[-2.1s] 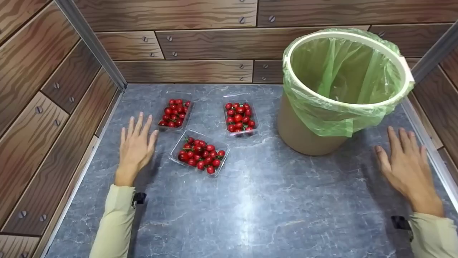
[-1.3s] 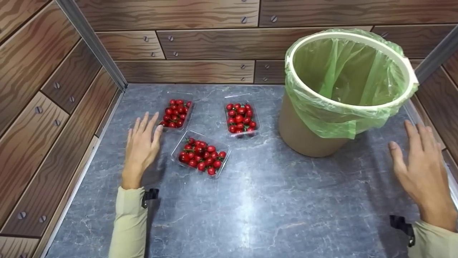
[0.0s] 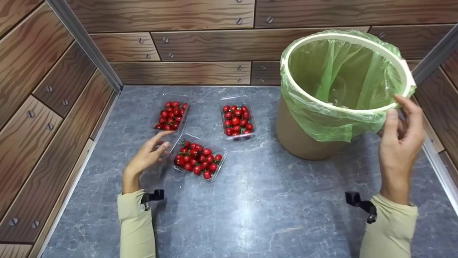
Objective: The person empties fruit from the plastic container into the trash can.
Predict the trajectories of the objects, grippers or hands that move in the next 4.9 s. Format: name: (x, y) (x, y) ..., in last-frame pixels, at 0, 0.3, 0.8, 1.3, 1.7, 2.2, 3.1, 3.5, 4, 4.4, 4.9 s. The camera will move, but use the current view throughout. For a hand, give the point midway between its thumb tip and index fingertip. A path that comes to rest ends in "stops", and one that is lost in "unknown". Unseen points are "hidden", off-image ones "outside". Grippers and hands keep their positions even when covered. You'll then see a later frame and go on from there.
beige trash can with green liner: (336, 96) (336, 96) (336, 95) (334, 96) (334, 96) (333, 96) (325, 103) (322, 106) (319, 111) stops
clear plastic container: (196, 157) (197, 157) (199, 157) (202, 155) (203, 155) (203, 155) (195, 136) (196, 127) (198, 119) (201, 111) (210, 98)
bunch of red cherry tomatoes: (197, 159) (198, 159) (200, 159) (202, 157) (203, 157) (203, 157) (195, 139) (196, 130) (199, 124) (201, 117) (210, 105)
left hand: (180, 141) (183, 147) (185, 151) (187, 151) (187, 151) (187, 150) (178, 138) (178, 132) (178, 126) (179, 121) (184, 110)
right hand: (396, 108) (394, 108) (393, 110) (393, 112) (389, 108) (398, 97) (388, 114) (384, 116) (382, 123) (384, 120) (385, 120)

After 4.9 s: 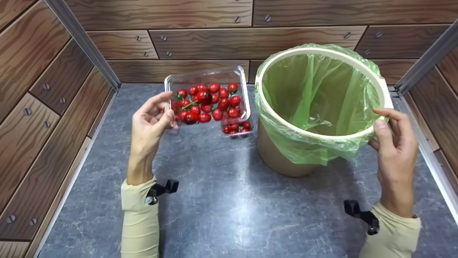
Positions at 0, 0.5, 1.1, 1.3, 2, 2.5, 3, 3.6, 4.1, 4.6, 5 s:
clear plastic container: (208, 97) (217, 75) (251, 61) (267, 59) (288, 62) (293, 68) (298, 70) stops
bunch of red cherry tomatoes: (207, 103) (218, 83) (248, 67) (263, 66) (281, 66) (287, 71) (288, 70) (293, 77) (294, 79) (297, 84) (300, 91)
left hand: (181, 109) (189, 88) (219, 69) (234, 66) (254, 67) (263, 71) (267, 72) (273, 75) (274, 76) stops

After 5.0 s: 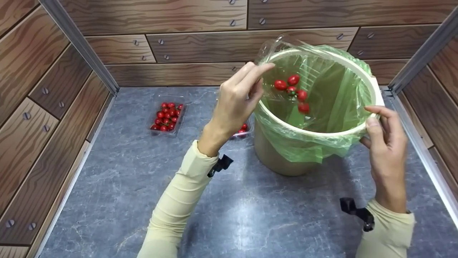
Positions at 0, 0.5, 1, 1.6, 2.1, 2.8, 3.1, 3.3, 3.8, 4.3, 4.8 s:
clear plastic container: (291, 72) (288, 71) (277, 69) (228, 74) (182, 86) (169, 101) (145, 104) (134, 107) (121, 119) (137, 115) (159, 132)
bunch of red cherry tomatoes: (293, 90) (302, 99) hidden hidden hidden hidden hidden hidden hidden hidden hidden
left hand: (270, 78) (270, 80) (255, 80) (204, 101) (163, 112) (151, 118) (133, 124) (126, 128) (119, 137) (129, 133) (146, 142)

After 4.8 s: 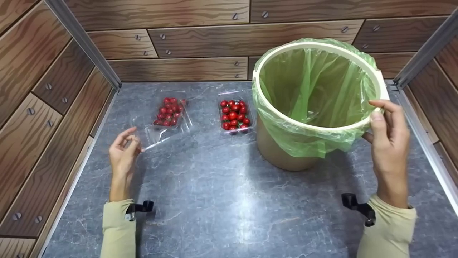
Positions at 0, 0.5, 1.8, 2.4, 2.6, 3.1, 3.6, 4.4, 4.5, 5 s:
clear plastic container: (162, 127) (182, 143) (191, 146) stops
clear plastic container: (170, 110) (170, 110) (170, 110) (170, 110) (170, 110) (170, 110) (165, 106) (160, 97) (160, 93) (170, 86)
bunch of red cherry tomatoes: (170, 112) (170, 112) (170, 112) (170, 112) (170, 112) (169, 112) (165, 108) (160, 100) (160, 98) (170, 92)
left hand: (148, 137) (169, 146) (161, 136) (158, 126) (159, 125) (161, 125) (154, 121) (146, 112) (146, 110) (152, 104)

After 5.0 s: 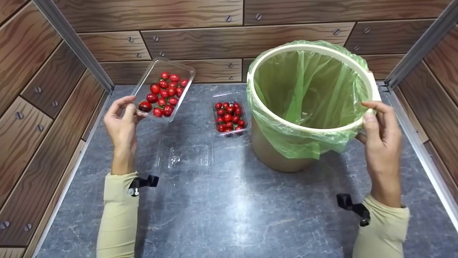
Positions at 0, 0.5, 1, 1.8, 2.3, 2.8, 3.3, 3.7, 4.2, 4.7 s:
clear plastic container: (163, 90) (178, 80) (195, 71) (237, 55) (267, 49) (284, 53) (290, 54) (292, 57) (293, 60) (293, 61)
bunch of red cherry tomatoes: (163, 95) (180, 86) (197, 78) (236, 63) (261, 55) (277, 59) (283, 59) (286, 61) (286, 70) (285, 73)
left hand: (145, 107) (156, 97) (169, 88) (206, 72) (232, 67) (250, 66) (258, 69) (261, 72) (264, 75) (267, 78)

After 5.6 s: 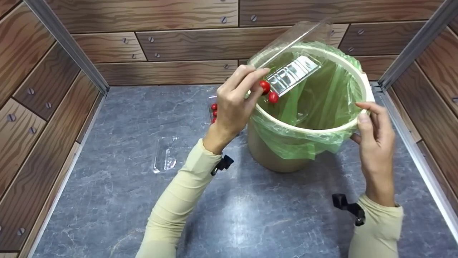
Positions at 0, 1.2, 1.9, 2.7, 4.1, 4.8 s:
clear plastic container: (290, 61) (255, 45) (203, 70) (162, 84) (150, 125) (152, 127)
left hand: (268, 80) (218, 83) (179, 107) (146, 109) (138, 133) (132, 131)

